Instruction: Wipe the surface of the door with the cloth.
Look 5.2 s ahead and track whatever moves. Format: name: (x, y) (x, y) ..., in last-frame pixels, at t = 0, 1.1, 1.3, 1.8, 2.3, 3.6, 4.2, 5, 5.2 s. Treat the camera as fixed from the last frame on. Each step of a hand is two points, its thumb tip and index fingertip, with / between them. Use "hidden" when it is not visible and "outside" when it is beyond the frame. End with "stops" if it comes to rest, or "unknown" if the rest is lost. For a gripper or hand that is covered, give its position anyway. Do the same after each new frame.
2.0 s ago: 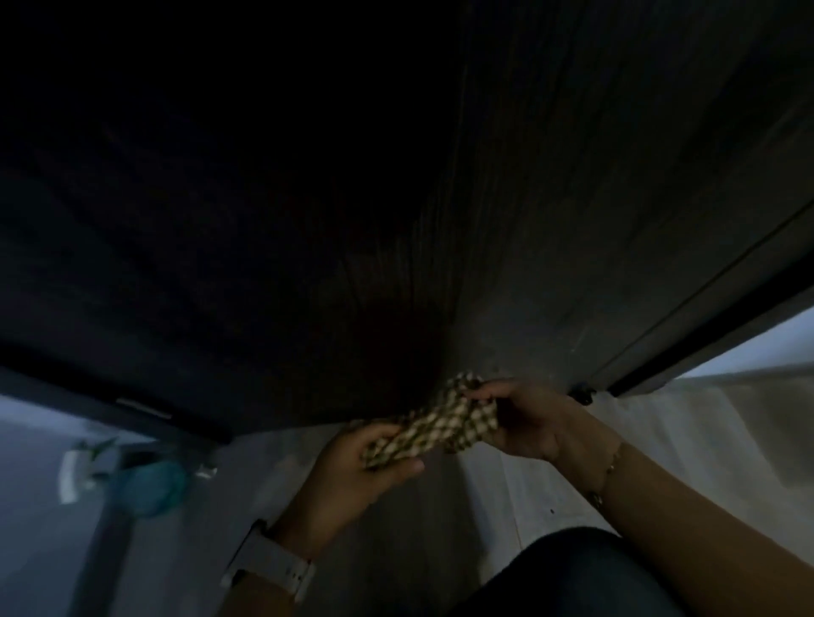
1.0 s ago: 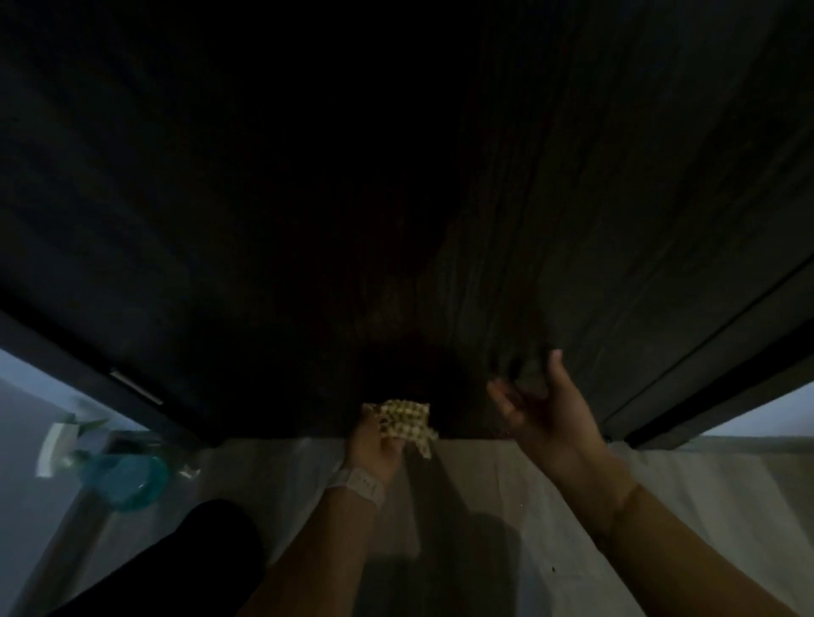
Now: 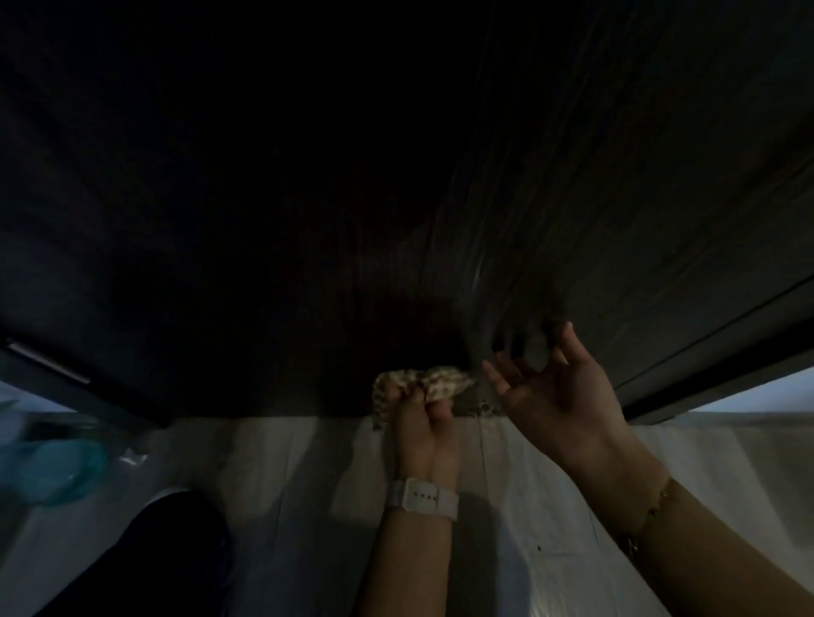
yellow checkered cloth: (422, 384) (399, 393) (366, 370) (487, 338) hidden hidden hidden hidden hidden
left hand: (422, 392)/(414, 370) (413, 390)/(415, 374) (380, 369)/(352, 358) (470, 337)/(457, 307) unknown
right hand: (558, 320)/(523, 306) (541, 320)/(511, 304) (548, 321)/(512, 308) (723, 343)/(663, 317) unknown

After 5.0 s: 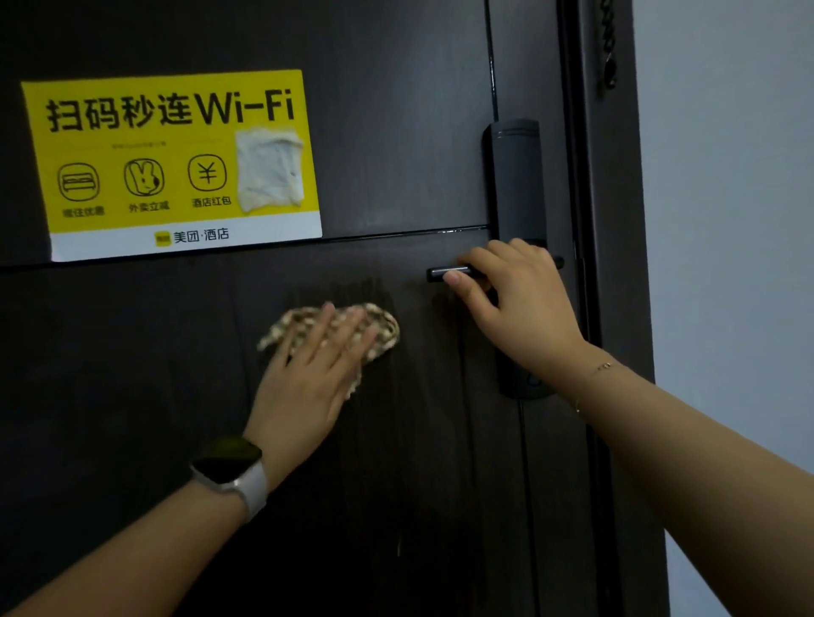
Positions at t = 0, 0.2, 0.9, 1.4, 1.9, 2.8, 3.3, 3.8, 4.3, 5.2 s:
yellow checkered cloth: (337, 331) (332, 257) (445, 351) (442, 300) (448, 271) (455, 441) (427, 463) (403, 565) (424, 591) (498, 469)
left hand: (346, 367)/(363, 317) (355, 291)/(363, 242) (445, 388)/(474, 349) (455, 339)/(469, 290) (469, 304)/(477, 249) (444, 476)/(480, 432) (412, 496)/(449, 453) (399, 592)/(418, 543) outside/(440, 570) (492, 503)/(513, 456)
right hand: (450, 269)/(457, 272) (454, 269)/(458, 272) (518, 269)/(507, 249) (518, 270)/(507, 250) (517, 269)/(506, 247) (539, 496)/(539, 442) (517, 529)/(536, 470) (466, 599)/(491, 539) outside/(522, 583) outside/(554, 616)

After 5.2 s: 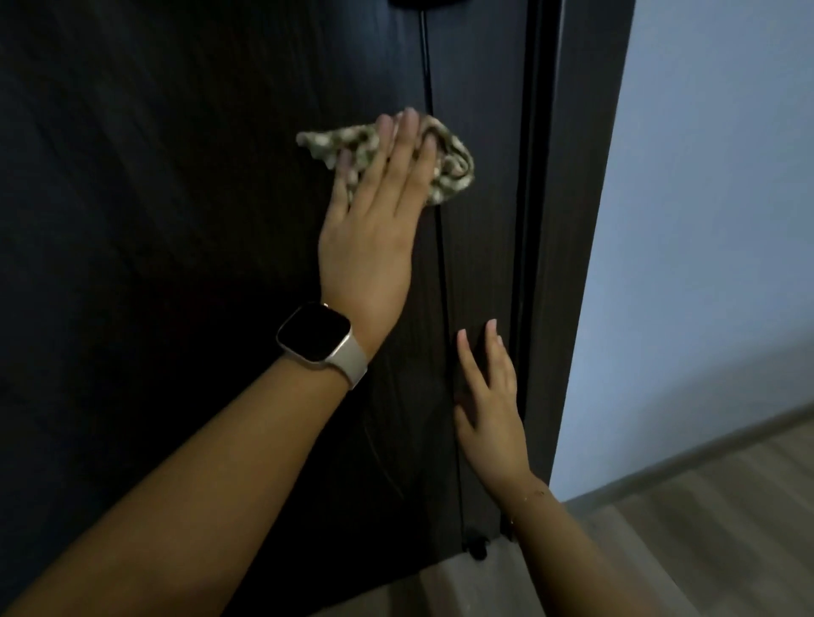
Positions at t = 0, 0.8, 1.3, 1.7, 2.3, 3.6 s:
yellow checkered cloth: (394, 158) (382, 488) (389, 495) (343, 480) (361, 473) (386, 413)
left hand: (391, 213)/(414, 128) (382, 519)/(366, 495) (320, 481)/(343, 414) (287, 468)/(309, 396) stops
right hand: (460, 398)/(463, 328) (410, 464)/(404, 457) (408, 475)/(409, 476) (362, 460)/(367, 456) (375, 448)/(379, 454) (407, 392)/(411, 397)

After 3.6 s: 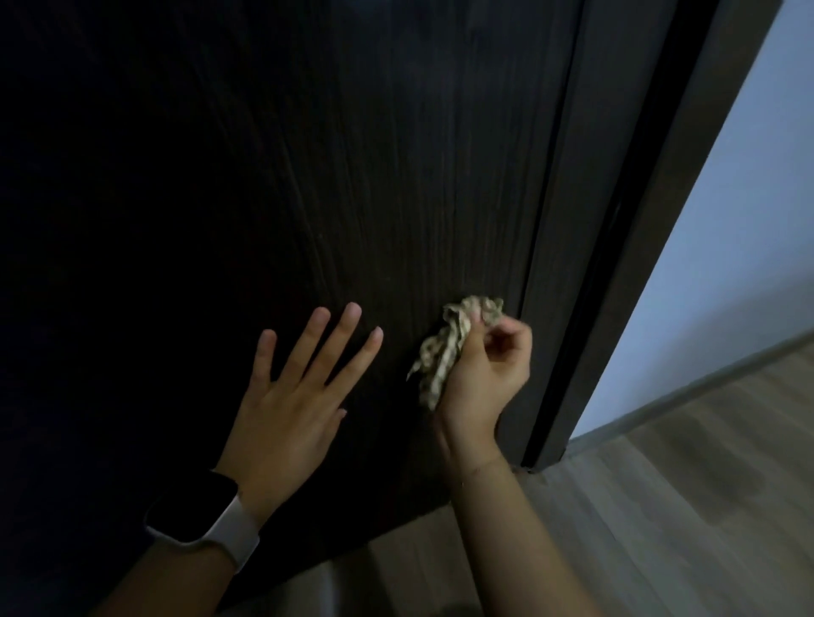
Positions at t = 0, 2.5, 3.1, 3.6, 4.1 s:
yellow checkered cloth: (449, 343) hidden hidden (427, 426) (473, 388)
left hand: (331, 412)/(367, 323) (369, 419)/(420, 364) (376, 414)/(422, 366) (380, 414)/(425, 364) (382, 411)/(426, 361)

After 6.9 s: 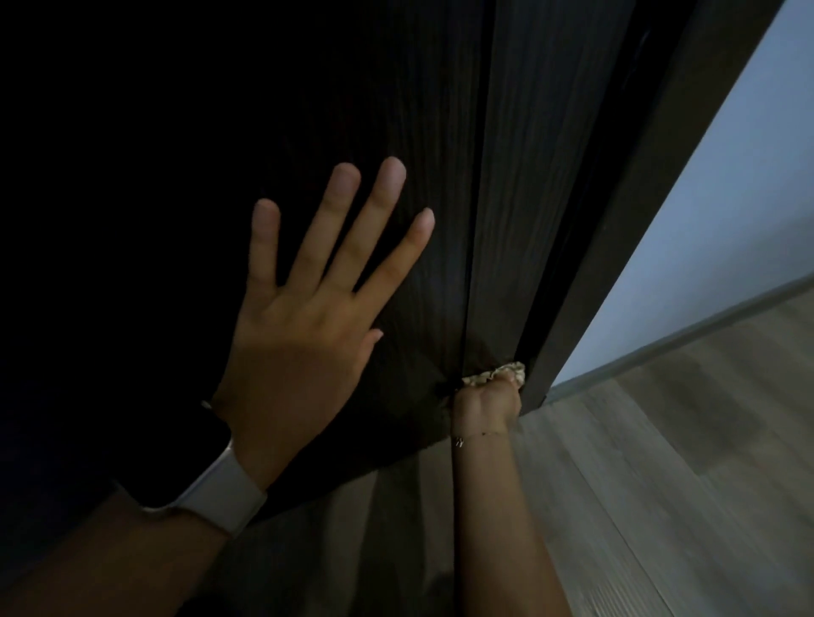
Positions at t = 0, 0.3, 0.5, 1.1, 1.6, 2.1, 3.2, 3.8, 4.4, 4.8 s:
yellow checkered cloth: hidden (542, 228) (602, 74) outside outside outside hidden hidden hidden hidden
left hand: (376, 321)/(427, 209) (320, 283)/(323, 129) (322, 290)/(330, 133) (310, 290)/(297, 112) (320, 269)/outside unknown

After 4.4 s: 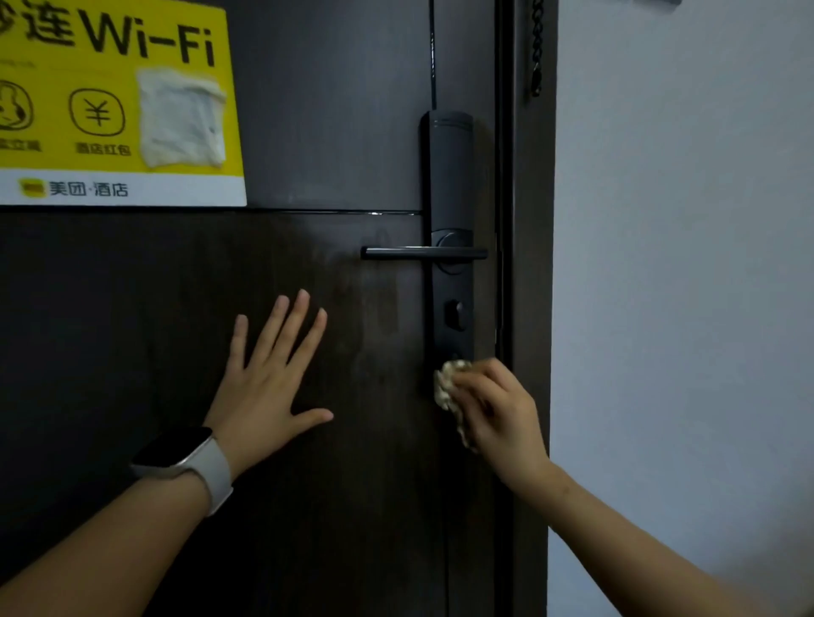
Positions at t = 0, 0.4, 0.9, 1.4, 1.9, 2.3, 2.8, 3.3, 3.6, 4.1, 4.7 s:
yellow checkered cloth: (452, 392) (399, 299) (418, 402) (386, 362) (366, 277) (327, 343) (293, 504) outside (280, 522) outside outside
left hand: (333, 417)/(324, 308) (330, 416)/(318, 310) (332, 412)/(321, 309) (329, 413)/(318, 307) (279, 430)/(258, 331) (263, 441)/(244, 338) (215, 500)/(190, 407) (212, 502)/(190, 417) outside/(168, 534) outside/(156, 550) outside/(97, 616)
right hand: (453, 387)/(448, 382) (407, 336)/(401, 294) (392, 437)/(405, 397) (393, 393)/(379, 361) (376, 315)/(362, 279) (339, 367)/(318, 351) (305, 536)/(262, 522) outside (292, 543)/(273, 529) outside outside

